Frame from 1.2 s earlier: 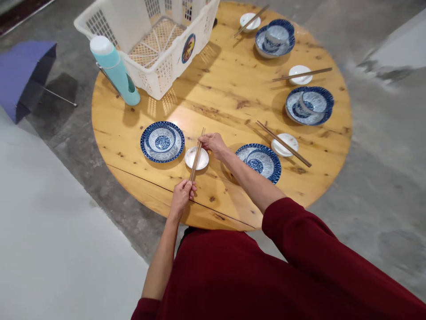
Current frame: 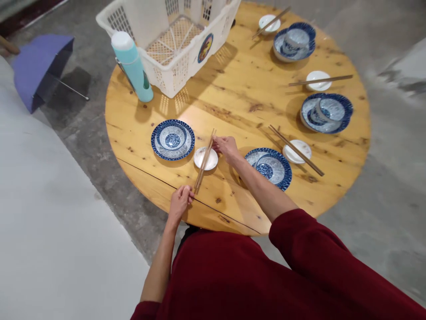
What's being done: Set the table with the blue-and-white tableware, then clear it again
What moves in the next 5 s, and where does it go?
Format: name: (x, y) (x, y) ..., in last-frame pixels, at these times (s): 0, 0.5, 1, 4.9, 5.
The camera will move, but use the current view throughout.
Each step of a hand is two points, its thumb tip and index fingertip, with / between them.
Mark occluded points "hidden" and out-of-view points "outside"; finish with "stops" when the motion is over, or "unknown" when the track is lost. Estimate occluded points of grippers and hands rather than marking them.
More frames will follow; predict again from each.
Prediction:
pair of brown wooden chopsticks: (205, 163) (201, 169) (201, 169) (221, 155) (219, 148)
left hand: (190, 186)/(192, 192) (161, 232)/(166, 231) (174, 236)/(178, 238) (207, 164)/(201, 160) (213, 157)/(203, 154)
right hand: (212, 137)/(213, 143) (222, 191)/(219, 187) (227, 239)/(221, 234) unknown

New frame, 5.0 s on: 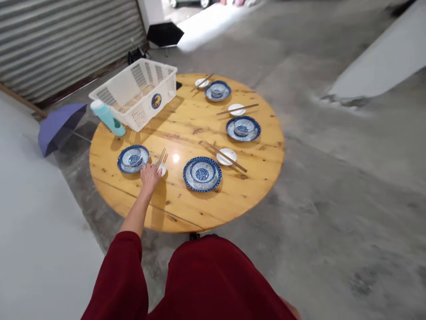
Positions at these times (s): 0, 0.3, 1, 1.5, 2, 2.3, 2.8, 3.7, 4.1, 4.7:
pair of brown wooden chopsticks: (160, 162) (163, 159) (182, 165) (219, 167) (275, 156) (313, 157) (331, 152) (312, 110) (318, 99) (331, 78)
pair of brown wooden chopsticks: (226, 157) (226, 157) (226, 157) (224, 157) (265, 159) (307, 158) hidden hidden hidden hidden
left hand: (160, 169)/(156, 168) (159, 168)/(157, 168) (188, 165)/(189, 168) (228, 163)/(227, 169) (286, 150)/(281, 154) (324, 148)/(317, 156) (355, 138)/(344, 153) (334, 97)/(331, 110) (341, 78)/(341, 93) (354, 55)/(350, 73)

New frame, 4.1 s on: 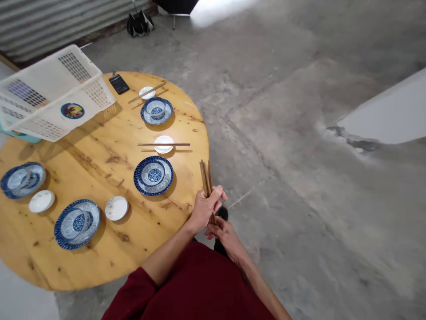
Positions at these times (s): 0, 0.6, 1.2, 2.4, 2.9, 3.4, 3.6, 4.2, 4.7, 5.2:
pair of brown wooden chopsticks: (208, 192) (230, 170) (186, 167) (177, 163) (174, 143) (176, 137) (177, 136) (183, 139) (192, 147) (191, 152)
pair of brown wooden chopsticks: (164, 144) (164, 144) (164, 144) (173, 152) (177, 144) hidden hidden hidden hidden hidden
left hand: (221, 186)/(225, 201) (251, 158)/(253, 174) (185, 153)/(195, 161) (170, 150)/(178, 153) (175, 127)/(182, 135) (178, 123)/(191, 135) (179, 120)/(192, 134) (193, 120)/(199, 136) (201, 134)/(201, 147) (199, 140)/(200, 148)
right hand: (206, 223)/(206, 224) (242, 195)/(238, 195) (215, 154)/(210, 154) (194, 153)/(199, 156) (199, 149)/(200, 155) (202, 152)/(197, 155) (202, 150)/(201, 153) (204, 158)/(204, 161) (197, 156)/(191, 156) (196, 159)/(190, 159)

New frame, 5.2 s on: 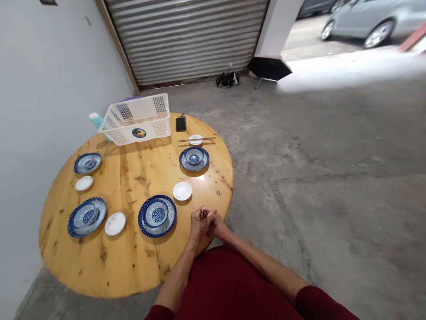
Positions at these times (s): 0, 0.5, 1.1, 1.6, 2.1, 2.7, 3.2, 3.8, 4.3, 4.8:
pair of brown wooden chopsticks: (203, 215) (208, 209) (253, 180) (263, 171) (258, 143) (221, 137) (217, 128) (213, 135) (206, 133) (208, 140)
pair of brown wooden chopsticks: (196, 140) (196, 140) (196, 140) (196, 140) (196, 140) (196, 140) (196, 140) (199, 137) (206, 133) hidden
left hand: (215, 211)/(212, 218) (222, 199)/(215, 213) (286, 171)/(281, 188) (294, 158)/(292, 173) (272, 127)/(274, 140) (227, 121)/(233, 130) (214, 122)/(220, 128) (209, 127)/(215, 133) (214, 121)/(212, 128) (213, 133)/(211, 137)
right hand: (205, 224)/(200, 220) (213, 219)/(208, 218) (269, 210)/(262, 206) (272, 198)/(263, 192) (262, 167)/(254, 168) (238, 148)/(234, 150) (215, 133)/(215, 136) (214, 138)/(219, 137) (220, 137)/(221, 139) (217, 145)/(214, 147)

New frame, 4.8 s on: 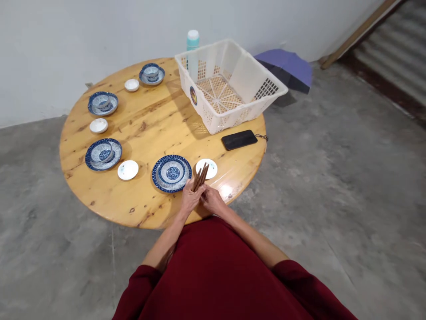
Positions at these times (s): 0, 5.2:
pair of brown wooden chopsticks: (200, 180) (263, 165)
right hand: (200, 195)/(196, 191) (251, 166)/(255, 175)

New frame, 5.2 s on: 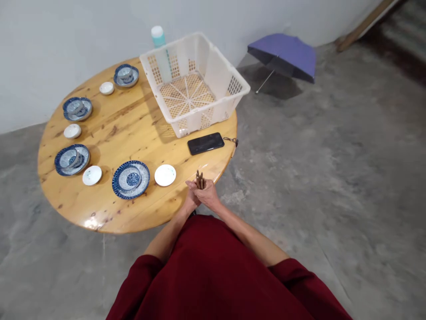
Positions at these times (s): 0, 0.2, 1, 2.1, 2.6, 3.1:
pair of brown wooden chopsticks: (200, 182) (204, 172) (168, 128) hidden (212, 103) (211, 103)
right hand: (185, 185)/(194, 192) (184, 175)/(194, 184) (158, 134)/(166, 141) unknown

